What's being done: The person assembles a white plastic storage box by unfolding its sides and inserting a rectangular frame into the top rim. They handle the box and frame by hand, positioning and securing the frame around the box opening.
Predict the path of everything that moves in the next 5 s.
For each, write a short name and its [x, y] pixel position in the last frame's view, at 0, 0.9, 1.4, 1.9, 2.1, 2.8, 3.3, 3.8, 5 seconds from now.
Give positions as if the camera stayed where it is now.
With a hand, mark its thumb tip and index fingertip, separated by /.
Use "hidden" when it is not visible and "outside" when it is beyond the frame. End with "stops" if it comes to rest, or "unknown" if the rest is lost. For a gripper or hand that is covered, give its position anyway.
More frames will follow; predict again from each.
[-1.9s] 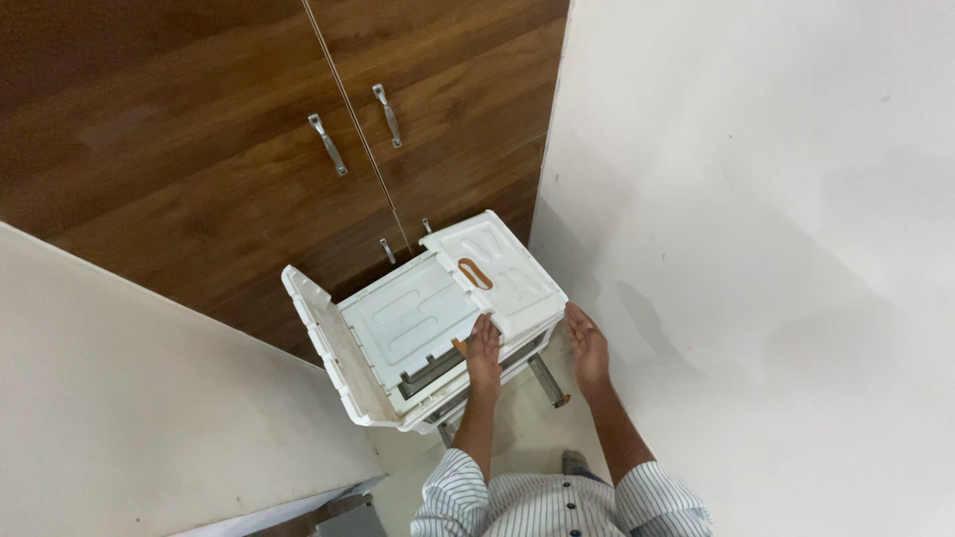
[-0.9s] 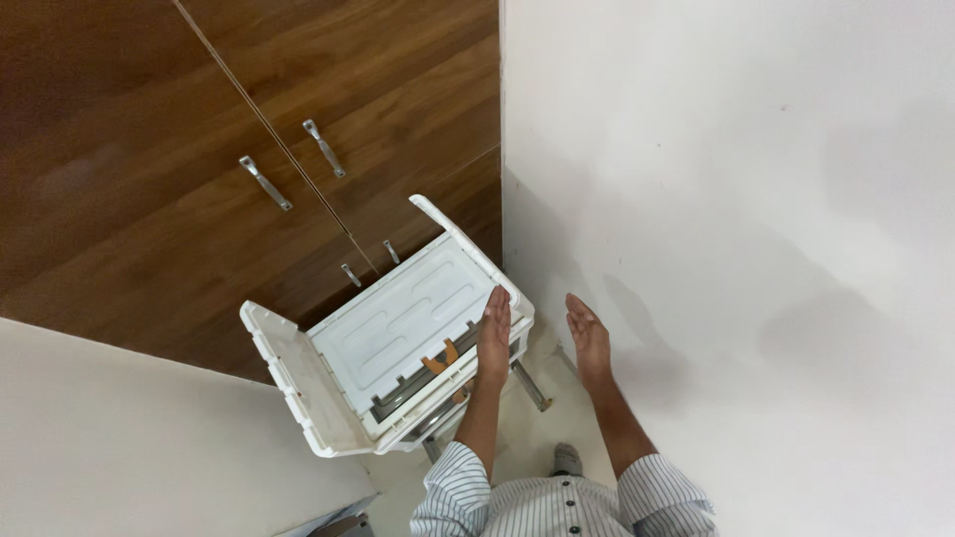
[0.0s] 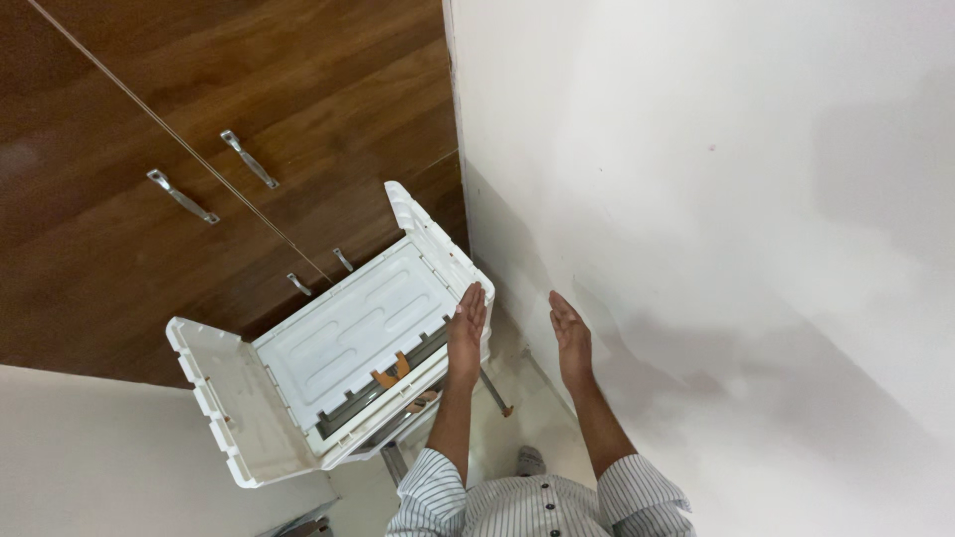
white plastic folding storage box: [346, 346] [375, 340] [375, 340] [372, 341] [376, 342] [372, 342] [361, 338] [366, 338] [364, 324]
left hand: [457, 303]/[474, 284] [375, 380]/[394, 349] [325, 416]/[346, 386] [344, 418]/[362, 395] [349, 419]/[371, 399] [321, 403]/[343, 378] [292, 370]/[311, 349] [282, 331]/[286, 316] [290, 294]/[263, 278]
right hand: [574, 313]/[557, 296] [514, 346]/[495, 326] [459, 360]/[442, 347] [460, 344]/[447, 346] [459, 346]/[447, 349] [445, 324]/[429, 320] [416, 296]/[403, 290] [397, 262]/[391, 250] [379, 221]/[375, 210]

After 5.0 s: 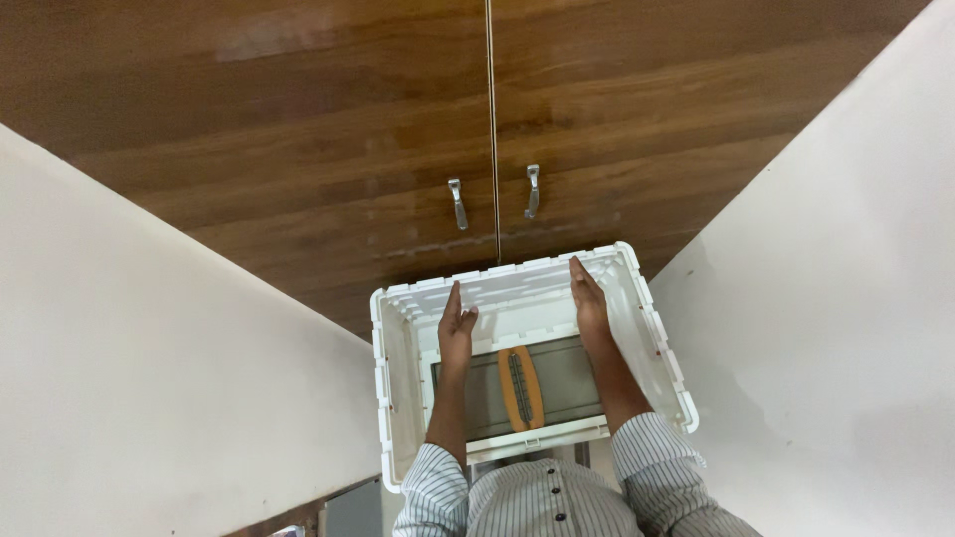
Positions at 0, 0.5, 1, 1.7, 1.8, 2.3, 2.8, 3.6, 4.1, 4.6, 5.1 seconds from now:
white plastic folding storage box: [519, 362] [510, 367] [505, 378] [497, 371] [497, 371] [497, 371] [500, 369] [507, 364] [508, 375] [518, 371] [526, 380]
left hand: [474, 308]/[455, 282] [512, 312]/[469, 287] [554, 316]/[512, 282] [546, 300]/[535, 268] [545, 302]/[536, 266] [542, 301]/[536, 265] [548, 302]/[542, 264] [561, 311]/[551, 266] [550, 312]/[535, 275] [474, 326]/[452, 294] [405, 349]/[373, 322]
right hand: [581, 278]/[575, 262] [577, 284]/[568, 267] [593, 292]/[584, 275] [619, 314]/[626, 281] [617, 312]/[624, 276] [614, 313]/[620, 280] [618, 315]/[626, 281] [625, 308]/[633, 274] [611, 295]/[625, 271] [523, 300]/[526, 274] [455, 310]/[450, 290]

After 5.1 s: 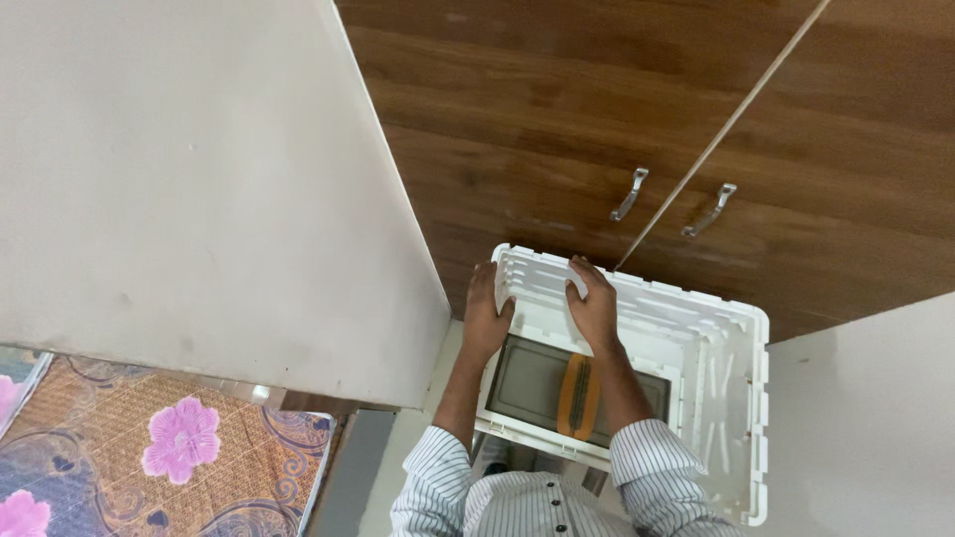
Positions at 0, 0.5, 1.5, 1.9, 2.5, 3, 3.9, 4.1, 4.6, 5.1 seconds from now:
white plastic folding storage box: [619, 373] [623, 372] [619, 372] [618, 371] [620, 373] [611, 368] [587, 362] [583, 356] [581, 374] [583, 373]
left hand: [511, 300]/[492, 263] [494, 302]/[493, 272] [491, 311]/[491, 273] [489, 314]/[488, 278] [489, 314]/[489, 278] [495, 300]/[492, 271] [554, 359]/[559, 345] [557, 361]/[561, 345] [552, 353]/[550, 338] [556, 350]/[552, 337]
right hand: [568, 281]/[571, 261] [548, 263]/[538, 248] [538, 262]/[529, 253] [536, 264]/[525, 255] [538, 266]/[529, 257] [566, 284]/[569, 266] [620, 376]/[626, 360] [614, 379]/[621, 362] [592, 368]/[598, 348] [594, 356]/[596, 349]

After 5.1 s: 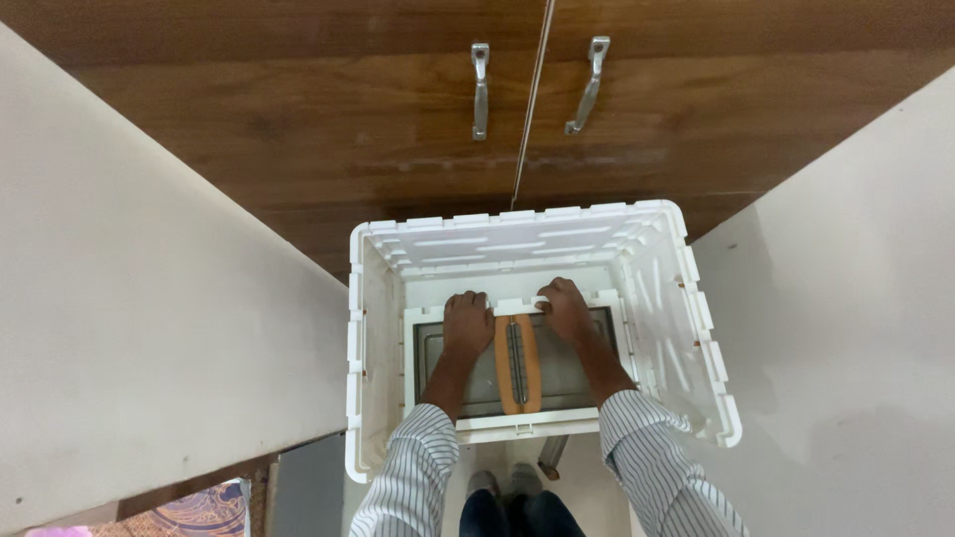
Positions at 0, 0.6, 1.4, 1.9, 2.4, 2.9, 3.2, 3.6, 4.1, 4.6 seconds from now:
white plastic folding storage box: [530, 328] [532, 319] [536, 324] [539, 348] [555, 371] [564, 377] [567, 368] [560, 364] stops
left hand: [491, 310]/[483, 296] [497, 307]/[494, 300] [510, 348]/[506, 330] [520, 391]/[513, 371] [532, 434]/[525, 417] [571, 454]/[573, 428] [639, 449]/[635, 423] [681, 455]/[674, 431] stops
right hand: [538, 304]/[538, 295] [555, 304]/[558, 293] [587, 343]/[588, 325] [608, 386]/[604, 358] [647, 436]/[642, 403] [762, 463]/[777, 439] [774, 462]/[778, 435] [773, 453]/[773, 429] stops

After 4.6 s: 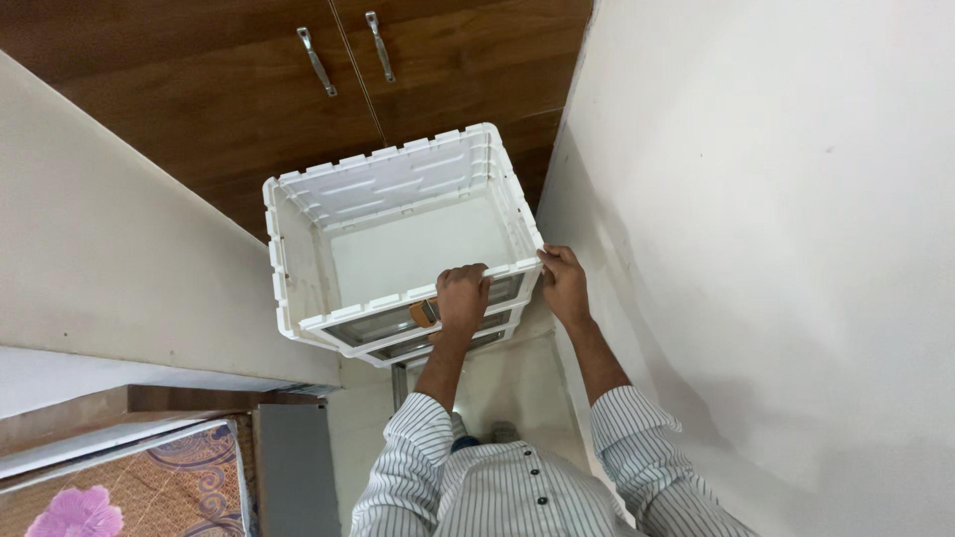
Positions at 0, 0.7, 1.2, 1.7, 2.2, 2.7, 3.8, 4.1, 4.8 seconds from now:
white plastic folding storage box: [400, 239] [407, 236] [412, 237] stops
left hand: [489, 280]/[484, 271] [397, 305]/[391, 290] [307, 329]/[298, 314] [291, 333]/[274, 313] [300, 330]/[299, 317] [297, 328]/[280, 309] [284, 338]/[271, 318] [280, 349]/[258, 330] [249, 441]/[224, 419]
right hand: [549, 270]/[538, 251] [461, 282]/[457, 269] [374, 310]/[372, 295] [344, 316]/[345, 306] [347, 317]/[349, 309] [348, 317]/[351, 310] [362, 304]/[363, 283] [364, 304]/[364, 281] [321, 334]/[314, 302]

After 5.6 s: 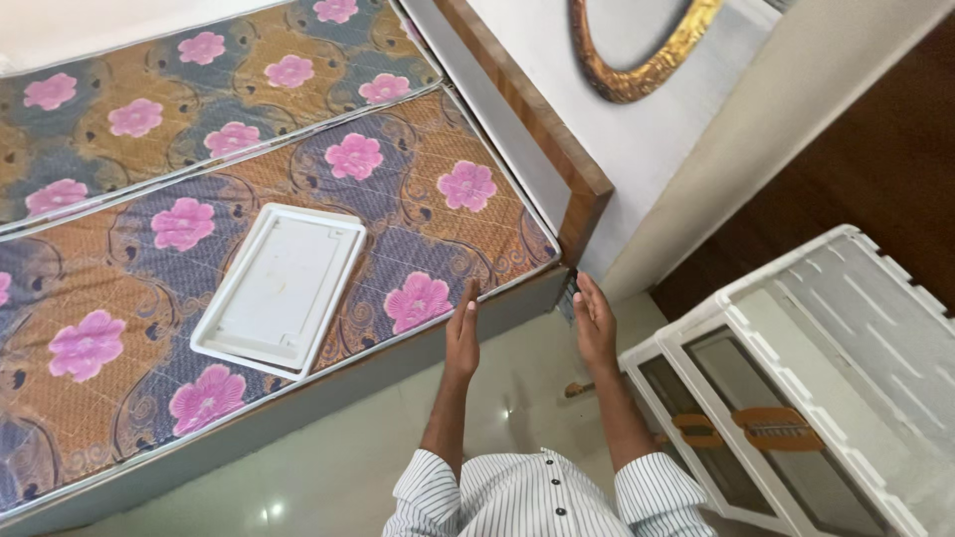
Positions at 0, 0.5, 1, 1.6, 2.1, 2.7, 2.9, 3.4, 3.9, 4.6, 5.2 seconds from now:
white rectangular plastic frame: [279, 292] [279, 292] [279, 292] [279, 292] [279, 292] [279, 292] [279, 292] [266, 294] [271, 289] [298, 250] [306, 201]
left hand: [469, 304]/[472, 282] [353, 332]/[355, 309] [309, 347]/[302, 327] [312, 275]/[292, 269] [305, 283]/[295, 280] [297, 316]/[288, 318] [292, 328]/[290, 331] [283, 337]/[283, 341] [266, 339]/[264, 339] [310, 304]/[304, 305] [304, 259]/[298, 258]
right hand: [579, 296]/[584, 275] [457, 288]/[461, 268] [401, 282]/[400, 267] [381, 193]/[365, 195] [364, 207]/[352, 213] [341, 267]/[332, 276] [341, 269]/[332, 278] [341, 264]/[329, 275] [335, 244]/[326, 260] [370, 204]/[360, 218] [378, 184]/[374, 187]

